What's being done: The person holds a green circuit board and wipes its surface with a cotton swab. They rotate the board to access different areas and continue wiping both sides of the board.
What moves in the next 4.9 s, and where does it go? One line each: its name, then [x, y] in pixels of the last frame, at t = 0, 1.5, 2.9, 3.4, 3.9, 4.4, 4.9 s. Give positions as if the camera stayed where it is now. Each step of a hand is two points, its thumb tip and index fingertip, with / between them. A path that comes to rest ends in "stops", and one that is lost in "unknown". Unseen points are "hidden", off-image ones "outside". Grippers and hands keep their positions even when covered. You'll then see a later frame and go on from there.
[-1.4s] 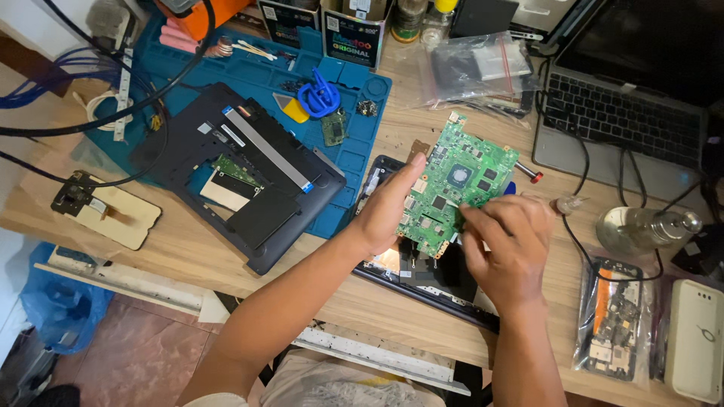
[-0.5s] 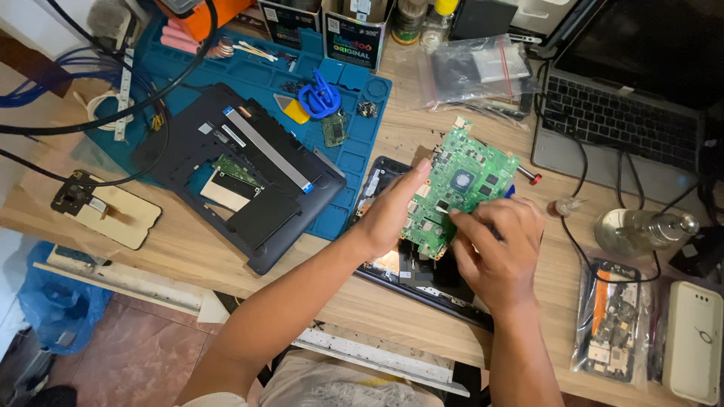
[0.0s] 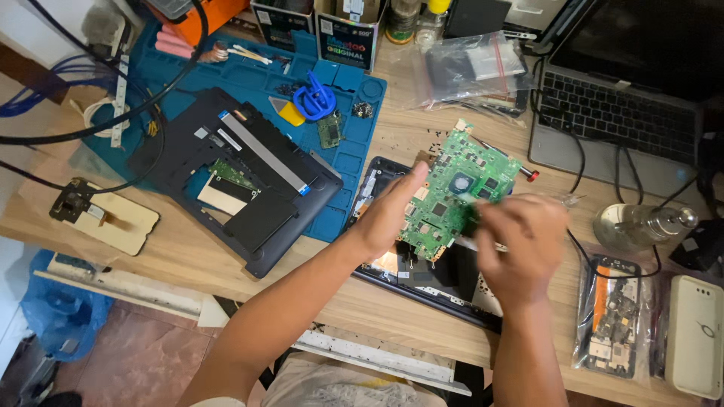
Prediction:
green circuit board: [456, 192] [456, 196] [461, 200] [457, 199] [457, 196] [462, 207] [463, 211]
cotton swab: [472, 201] [515, 197] [524, 196] [516, 196] [505, 199] [518, 193] [517, 195]
left hand: [419, 169]/[425, 167] [427, 208]/[434, 166] [441, 211]/[445, 171] [430, 209]/[438, 171] [434, 206]/[427, 169] [425, 216]/[439, 184] [424, 217]/[442, 190]
right hand: [484, 214]/[474, 214] [534, 206]/[522, 207] [542, 209]/[530, 208] [539, 210]/[524, 209] [523, 215]/[511, 210] [535, 209]/[524, 207] [535, 205]/[524, 205]

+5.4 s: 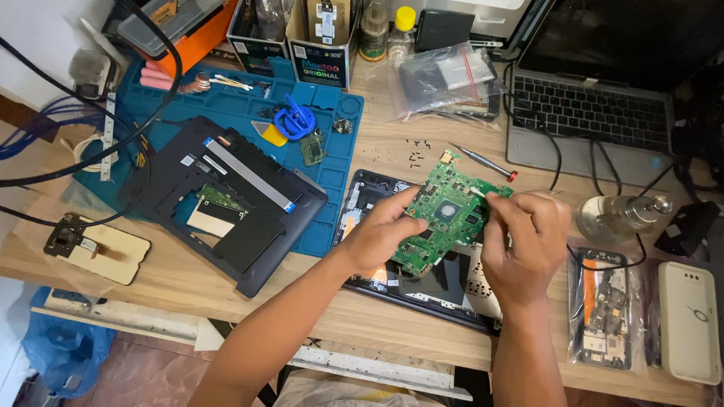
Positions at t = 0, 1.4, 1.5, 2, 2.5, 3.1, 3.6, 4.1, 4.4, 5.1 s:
cotton swab: [482, 194] [476, 193] [475, 193] [471, 194] [466, 199] [472, 199] [463, 198] [459, 199] [449, 199] [449, 199]
left hand: [410, 226]/[425, 194] [413, 228]/[420, 196] [416, 227]/[426, 196] [421, 227]/[436, 196] [420, 225]/[435, 193] [424, 227]/[439, 193] [414, 228]/[433, 203] [413, 227]/[430, 201] [426, 223]/[448, 194] [427, 226]/[445, 196]
right hand: [503, 203]/[489, 204] [494, 202]/[481, 201] [491, 200]/[481, 201] [488, 201]/[478, 202] [485, 209]/[474, 208] [490, 210]/[478, 208] [482, 210]/[467, 207] [477, 210]/[464, 207] [466, 209]/[454, 208] [464, 209]/[456, 207]

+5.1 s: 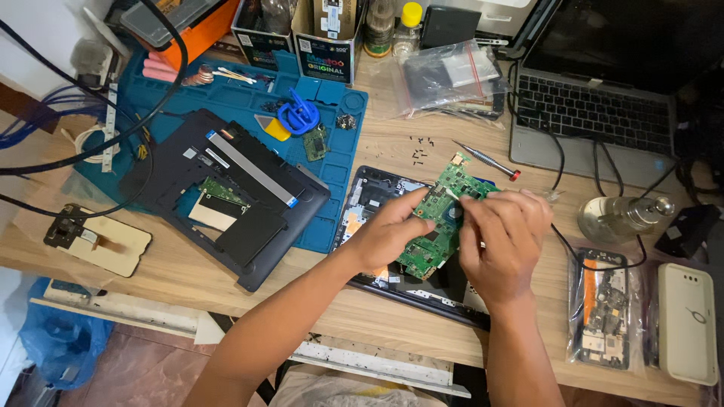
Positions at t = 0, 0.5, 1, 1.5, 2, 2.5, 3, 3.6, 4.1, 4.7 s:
green circuit board: [448, 219] [449, 219] [449, 220] [448, 220] [449, 223] [448, 227] [447, 229] [445, 225] [445, 224] [438, 203]
cotton swab: [456, 197] [464, 193] [468, 193] [469, 187] [474, 188] [465, 189] [465, 187] [473, 191] [481, 193] [486, 190]
left hand: [432, 223]/[450, 194] [417, 224]/[435, 198] [420, 226]/[436, 198] [415, 225]/[432, 200] [420, 226]/[443, 205] [416, 229]/[437, 207] [415, 231]/[433, 208] [422, 228]/[427, 200] [432, 228]/[430, 194] [410, 214]/[413, 183]
right hand: [471, 206]/[463, 204] [476, 204]/[466, 205] [489, 202]/[477, 202] [483, 196]/[474, 201] [485, 197]/[479, 199] [477, 197]/[470, 202] [477, 194]/[472, 199] [479, 199]/[479, 200] [491, 208]/[485, 204] [499, 202]/[489, 204]

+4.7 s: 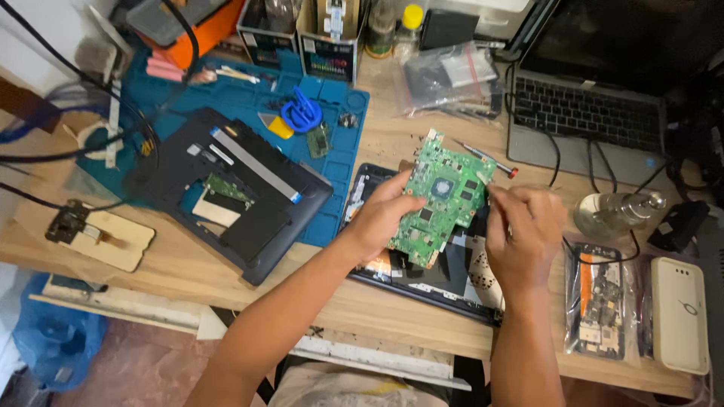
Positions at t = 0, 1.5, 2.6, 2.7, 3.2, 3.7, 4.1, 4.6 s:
green circuit board: [439, 198] [445, 191] [411, 164] [412, 164] [424, 173] [448, 210] [448, 217] [451, 220]
cotton swab: [486, 183] [466, 223] [473, 192] [474, 192] [489, 199] [494, 211] [504, 205] [508, 200]
left hand: [413, 209]/[414, 179] [423, 185]/[410, 161] [367, 164]/[438, 155] [370, 169]/[440, 155] [384, 185]/[452, 172] [426, 235]/[466, 206] [431, 243]/[472, 212] [438, 244]/[474, 213]
right hand: [499, 195]/[490, 197] [486, 216]/[480, 211] [480, 203]/[482, 196] [481, 203]/[483, 196] [493, 208]/[494, 205] [496, 217]/[495, 219] [499, 217]/[499, 217] [500, 214]/[503, 215]

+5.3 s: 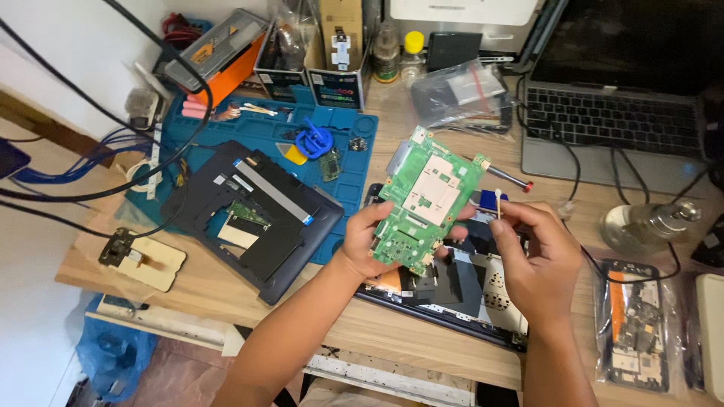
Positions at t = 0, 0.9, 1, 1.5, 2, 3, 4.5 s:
green circuit board: [428, 201] [408, 184] [409, 184] [418, 193] [420, 193] [411, 191] [405, 187]
cotton swab: [498, 206] [423, 232] [415, 235] [405, 238] [404, 236] [400, 243] [417, 247]
left hand: [393, 206]/[451, 190] [359, 172]/[419, 167] [359, 174]/[421, 169] [377, 179]/[430, 174] [379, 176]/[433, 177] [370, 172]/[429, 176] [362, 172]/[417, 170]
right hand: [496, 223]/[501, 212] [438, 244]/[430, 240] [429, 245]/[420, 243] [419, 243]/[414, 247] [420, 246]/[415, 251] [417, 252]/[413, 256] [431, 254]/[426, 257]

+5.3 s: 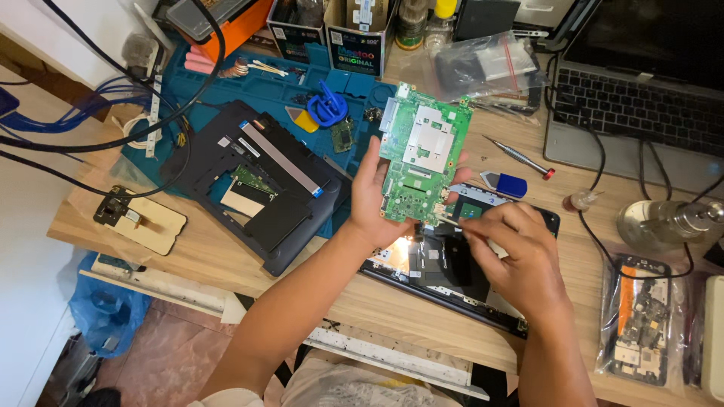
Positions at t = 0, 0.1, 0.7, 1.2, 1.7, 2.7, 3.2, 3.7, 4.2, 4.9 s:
green circuit board: [422, 156] [427, 158] [443, 168] [448, 172] [465, 193] [473, 215] [476, 221] stops
cotton swab: [451, 222] [449, 226] [474, 203] [485, 205] [523, 191] [528, 191] [532, 188] [514, 192] [519, 191] [498, 197]
left hand: [376, 141]/[434, 138] [381, 140]/[440, 139] [394, 147]/[457, 150] [402, 149]/[464, 155] [418, 167]/[485, 185] [441, 189]/[500, 213] [447, 195]/[503, 222] [448, 198]/[499, 225] [454, 202]/[502, 226] [464, 198]/[495, 221]
right hand: [468, 233]/[461, 233] [463, 236]/[458, 239] [495, 216]/[490, 212] [503, 217]/[497, 215] [536, 206]/[530, 204] [543, 205]/[538, 203] [540, 203]/[537, 202] [524, 208]/[523, 208] [527, 206]/[523, 204] [508, 215]/[501, 211]

